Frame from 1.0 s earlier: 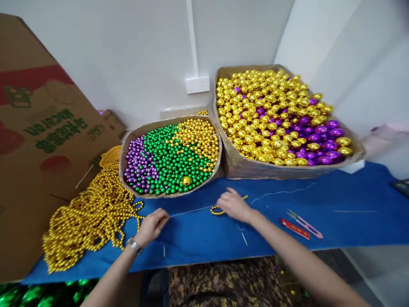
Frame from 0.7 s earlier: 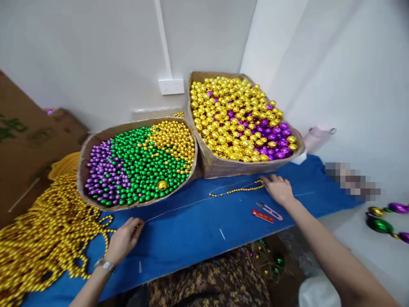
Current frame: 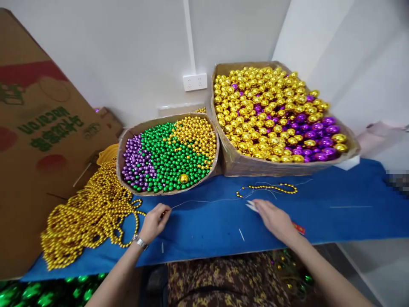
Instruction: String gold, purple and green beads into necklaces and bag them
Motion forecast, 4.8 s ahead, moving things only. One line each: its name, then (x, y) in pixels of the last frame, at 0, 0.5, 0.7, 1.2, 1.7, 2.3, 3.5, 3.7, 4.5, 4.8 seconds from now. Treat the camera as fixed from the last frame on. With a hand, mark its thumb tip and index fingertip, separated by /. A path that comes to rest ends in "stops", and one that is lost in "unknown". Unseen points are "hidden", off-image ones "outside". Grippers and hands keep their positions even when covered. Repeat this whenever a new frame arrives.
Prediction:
short gold bead strand on white thread: (268, 188) (268, 188) (271, 187) (270, 189) (267, 192) (275, 194) (286, 196) (289, 196) (282, 197) (282, 197)
pink thread snips: (254, 207) (225, 201) (244, 194) (229, 234) (408, 258) (329, 267) (325, 226) stops
long beading needle: (350, 206) (350, 206) (350, 206) (350, 206) (350, 206) (350, 206) (329, 189) (325, 186) (274, 223) (273, 224)
left hand: (170, 211)/(171, 213) (168, 210)/(170, 211) (171, 207)/(172, 207) (220, 202)/(230, 206) (272, 227)/(271, 230) (312, 252)/(310, 256) unknown
right hand: (259, 208)/(254, 203) (226, 201)/(226, 198) (242, 197)/(241, 195) (235, 225)/(227, 226) (371, 236)/(360, 231) (331, 272)/(320, 261) (346, 201)/(349, 194) (336, 199)/(338, 193) (298, 241)/(286, 236) (296, 241)/(285, 236)

